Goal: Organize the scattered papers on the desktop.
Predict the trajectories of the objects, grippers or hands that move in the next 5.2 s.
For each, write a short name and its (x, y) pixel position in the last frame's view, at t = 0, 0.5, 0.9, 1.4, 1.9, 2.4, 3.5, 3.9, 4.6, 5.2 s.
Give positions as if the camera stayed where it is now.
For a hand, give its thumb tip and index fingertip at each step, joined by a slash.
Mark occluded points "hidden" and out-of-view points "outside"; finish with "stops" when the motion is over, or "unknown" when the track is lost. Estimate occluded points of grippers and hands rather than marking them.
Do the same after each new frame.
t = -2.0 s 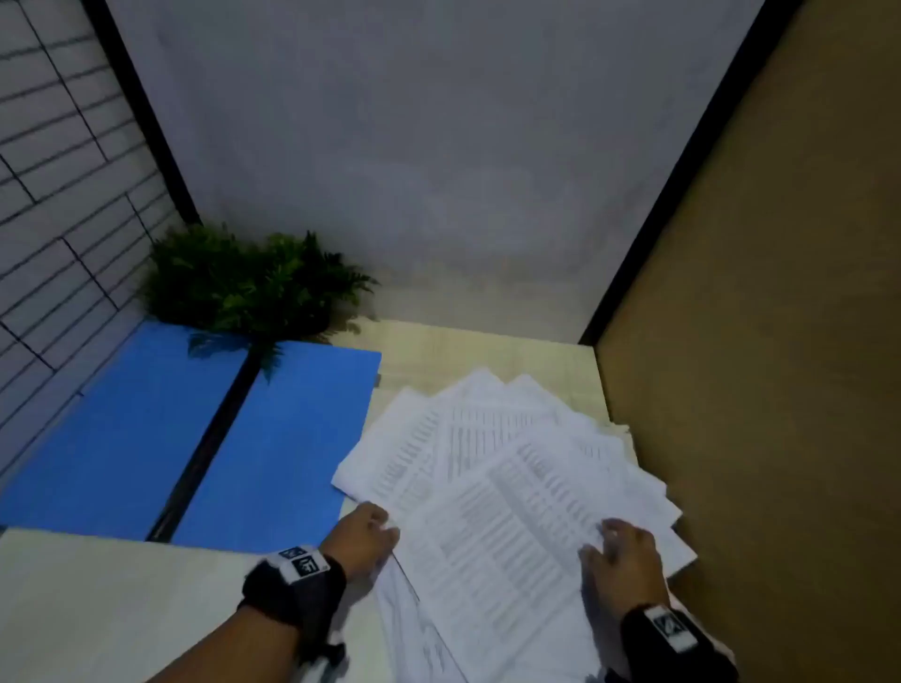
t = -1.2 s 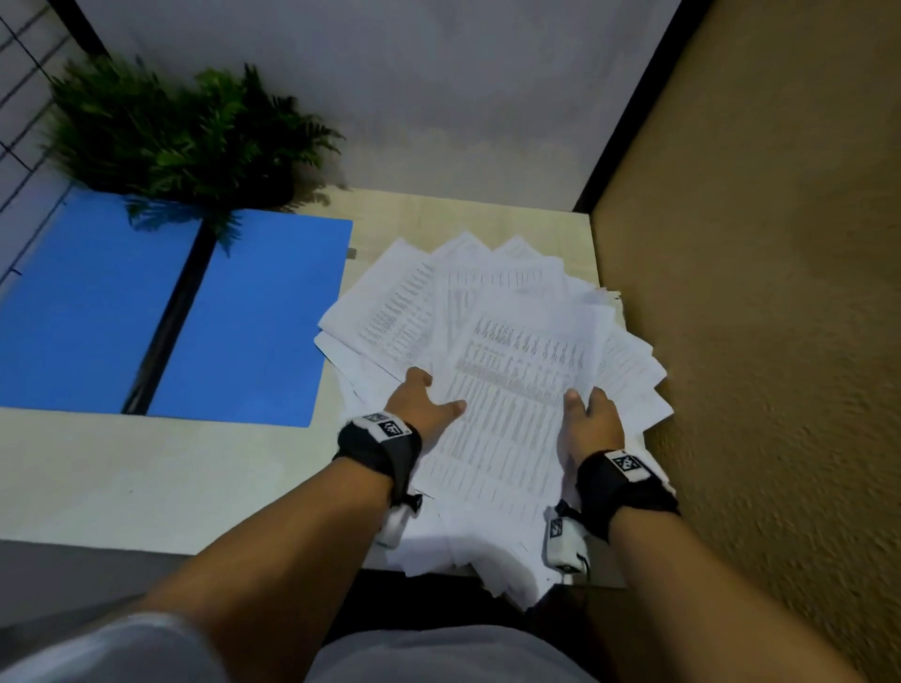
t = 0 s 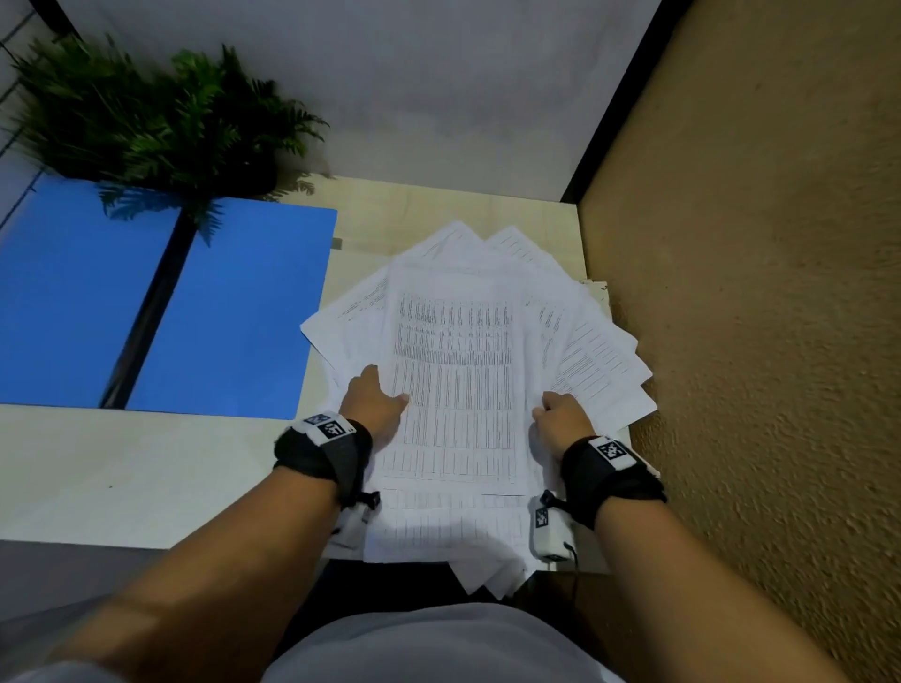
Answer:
stack of white printed papers: (458, 387) (453, 386) (432, 371) (451, 406) (454, 407) (486, 369) (435, 394) (463, 410) (490, 404) (496, 417)
left hand: (405, 392)/(385, 379) (387, 407)/(385, 400) (351, 385)/(352, 372) (389, 432)/(380, 430) (416, 437)/(394, 430) (426, 392)/(375, 363) (345, 421)/(355, 402) (396, 429)/(382, 398) (417, 304)/(418, 295) (365, 392)/(359, 403)
right hand: (538, 410)/(541, 412) (542, 382)/(553, 375) (585, 413)/(570, 413) (532, 425)/(533, 420) (502, 394)/(523, 394) (522, 415)/(529, 390) (537, 425)/(546, 406) (539, 394)/(555, 395) (520, 435)/(543, 426) (551, 430)/(566, 426)

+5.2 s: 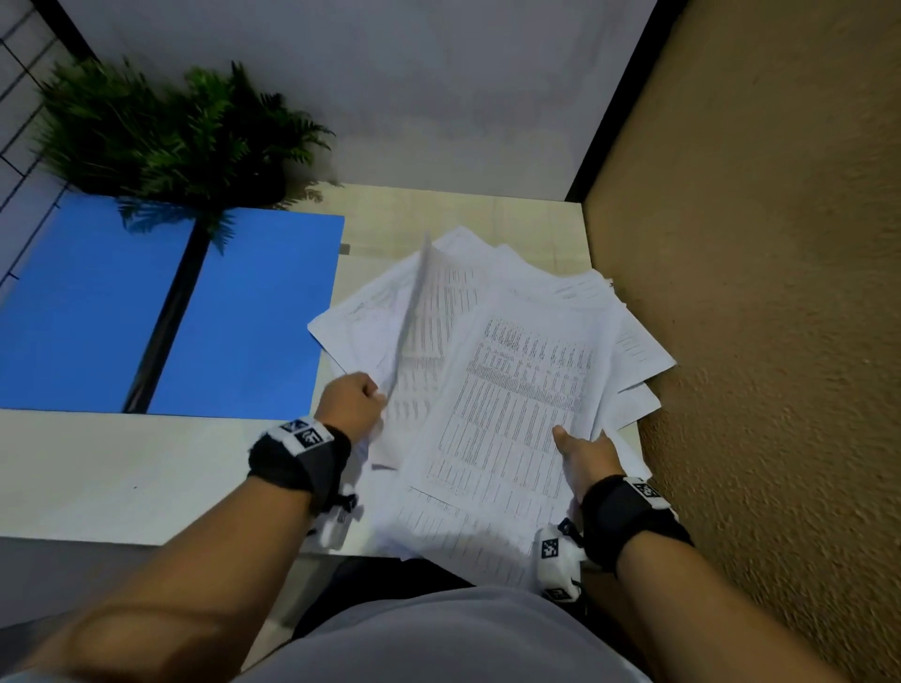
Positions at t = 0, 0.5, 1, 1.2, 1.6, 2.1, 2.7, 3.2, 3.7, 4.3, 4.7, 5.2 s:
stack of white printed papers: (504, 415) (488, 417) (494, 419) (494, 416) (465, 407) (447, 400) (462, 407) (483, 412) (484, 409) (486, 418) (510, 401) (524, 378)
left hand: (375, 393)/(369, 404) (395, 435)/(400, 437) (418, 405)/(423, 420) (471, 432)/(439, 416) (406, 403)/(365, 389) (386, 408)/(377, 384) (406, 406)/(391, 395) (432, 430)/(412, 412) (400, 398)/(403, 400) (398, 418)/(406, 423) (390, 364)/(385, 373) (368, 347)/(357, 336)
right hand: (559, 428)/(574, 424) (549, 413)/(585, 395) (571, 398)/(579, 397) (554, 388)/(549, 394) (570, 364)/(550, 370) (585, 379)/(602, 381) (582, 384)/(604, 367) (571, 409)/(572, 409) (535, 388)/(574, 387) (570, 381)/(567, 393) (552, 421)/(567, 426) (570, 408)/(568, 400)

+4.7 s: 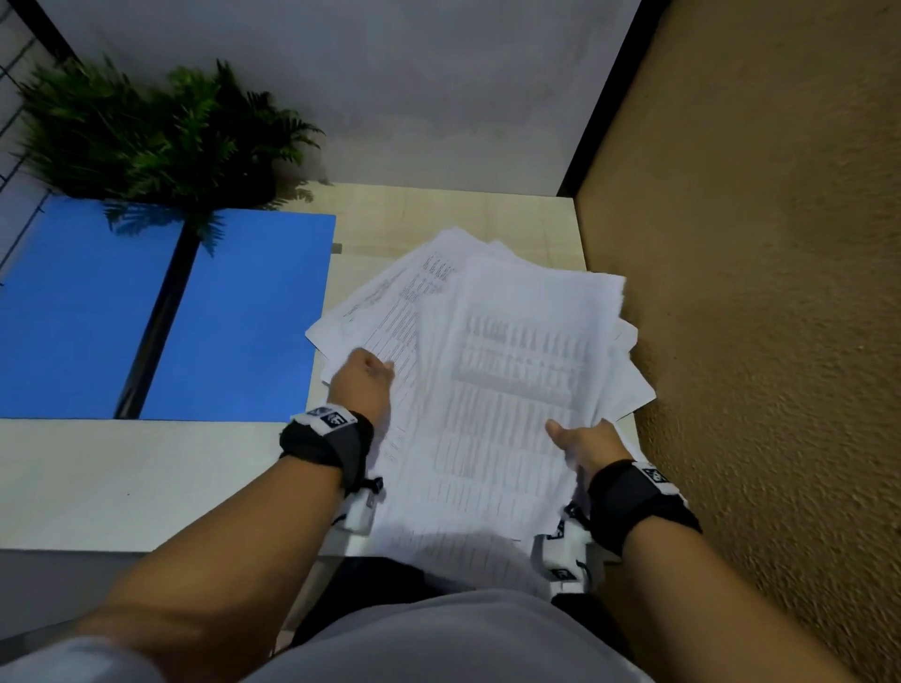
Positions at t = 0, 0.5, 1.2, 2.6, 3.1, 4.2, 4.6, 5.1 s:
stack of white printed papers: (507, 397) (520, 374) (449, 375) (435, 398) (430, 421) (454, 414) (450, 401) (409, 409)
left hand: (385, 363)/(381, 372) (363, 346)/(352, 335) (409, 391)/(381, 374) (359, 409)/(347, 398) (376, 422)/(366, 400) (355, 392)/(360, 389) (366, 379)/(355, 398) (350, 411)/(333, 396)
right hand: (550, 416)/(565, 420) (567, 402)/(564, 394) (483, 395)/(511, 360) (553, 394)/(568, 379) (801, 254)/(827, 199) (600, 394)/(586, 382) (513, 363)/(525, 356) (542, 361)/(555, 357)

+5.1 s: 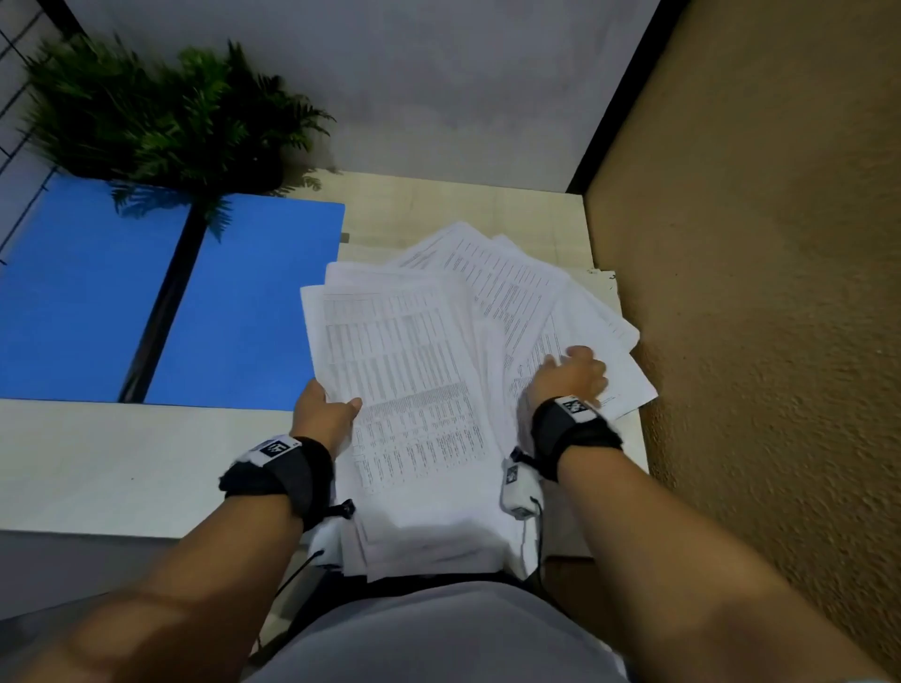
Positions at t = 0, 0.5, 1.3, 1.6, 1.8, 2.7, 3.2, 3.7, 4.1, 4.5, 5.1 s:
stack of white printed papers: (415, 401) (423, 415) (428, 418) (429, 429) (420, 440) (435, 415) (426, 413) (427, 411) (431, 407) (435, 406) (432, 415)
left hand: (357, 402)/(339, 386) (363, 411)/(355, 404) (367, 418)/(372, 388) (372, 423)/(337, 350) (361, 368)/(364, 355) (381, 392)/(344, 354) (376, 425)/(355, 391) (365, 424)/(352, 393) (366, 422)/(357, 398) (371, 420)/(364, 391) (372, 419)/(359, 398)
right hand: (550, 357)/(563, 354) (531, 346)/(537, 361) (735, 307)/(733, 322) (835, 258)/(866, 253) (699, 289)/(705, 277) (502, 364)/(508, 370) (521, 347)/(547, 364) (581, 372)/(585, 364) (611, 375)/(605, 378) (573, 385)/(591, 380) (659, 385)/(657, 383)

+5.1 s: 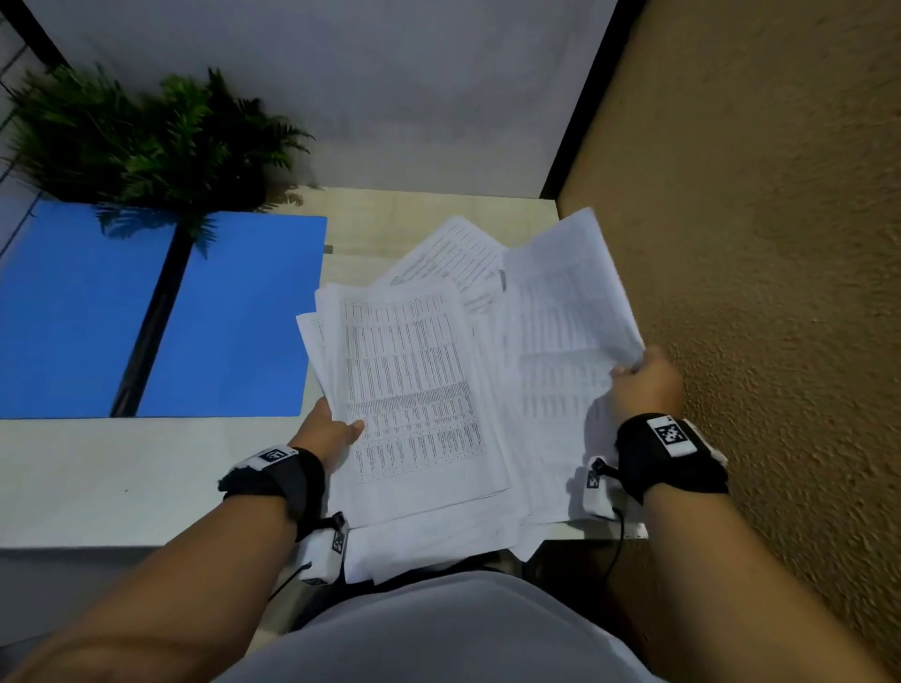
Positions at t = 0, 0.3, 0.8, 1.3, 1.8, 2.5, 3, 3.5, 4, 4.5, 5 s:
stack of white printed papers: (420, 411) (417, 416) (426, 413) (424, 421) (422, 423) (418, 434) (434, 425) (413, 417) (423, 420) stops
left hand: (361, 420)/(348, 401) (362, 423)/(355, 398) (361, 385)/(339, 397) (372, 431)/(362, 399) (373, 430)/(363, 396) (365, 389)/(348, 391) (375, 421)/(360, 403) (374, 416)/(354, 398) (375, 422)/(360, 398) stops
right hand: (631, 368)/(629, 367) (742, 288)/(750, 256) (505, 379)/(493, 381) (547, 364)/(590, 369) (596, 337)/(593, 337) (627, 289)/(618, 293) (512, 344)/(522, 346) (480, 401)/(478, 412) (525, 324)/(514, 335) (573, 372)/(582, 370) (671, 316)/(669, 312)

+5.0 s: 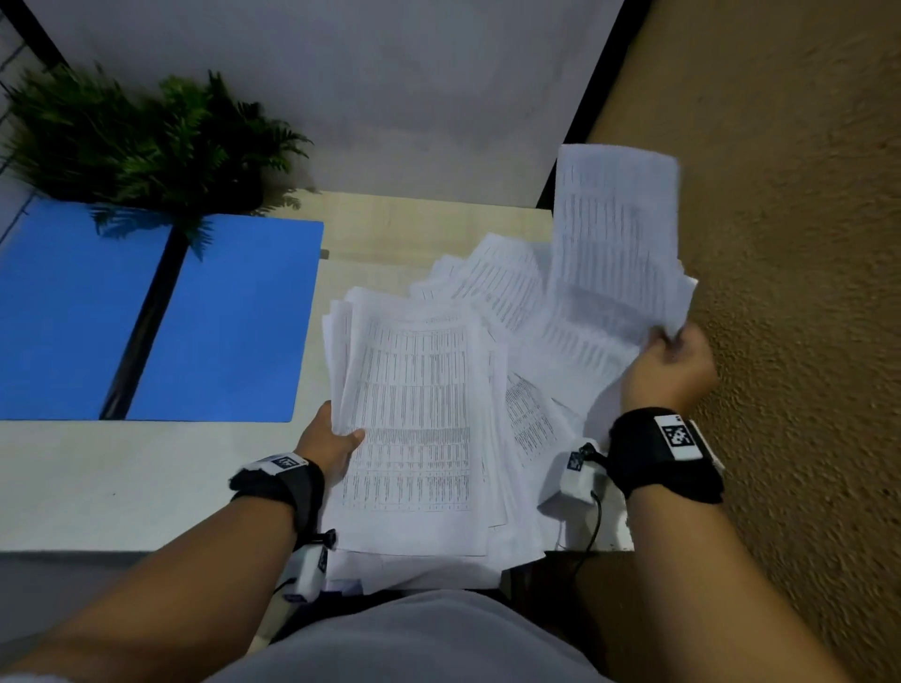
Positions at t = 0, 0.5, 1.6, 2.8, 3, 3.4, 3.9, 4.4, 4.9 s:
stack of white printed papers: (415, 434) (414, 433) (432, 422) (425, 412) (423, 414) (410, 387) (423, 404) (426, 407) (424, 412)
left hand: (364, 432)/(354, 408) (361, 406)/(352, 396) (373, 424)/(354, 409) (363, 432)/(353, 405) (365, 436)/(349, 407) (346, 417)/(340, 389) (362, 413)/(354, 395) (370, 412)/(356, 391) (365, 411)/(352, 404)
right hand: (661, 334)/(659, 328) (632, 270)/(639, 256) (545, 392)/(558, 386) (517, 369)/(511, 393) (516, 375)/(516, 378) (572, 406)/(596, 385) (507, 411)/(503, 409) (545, 430)/(545, 427) (546, 409)/(552, 422)

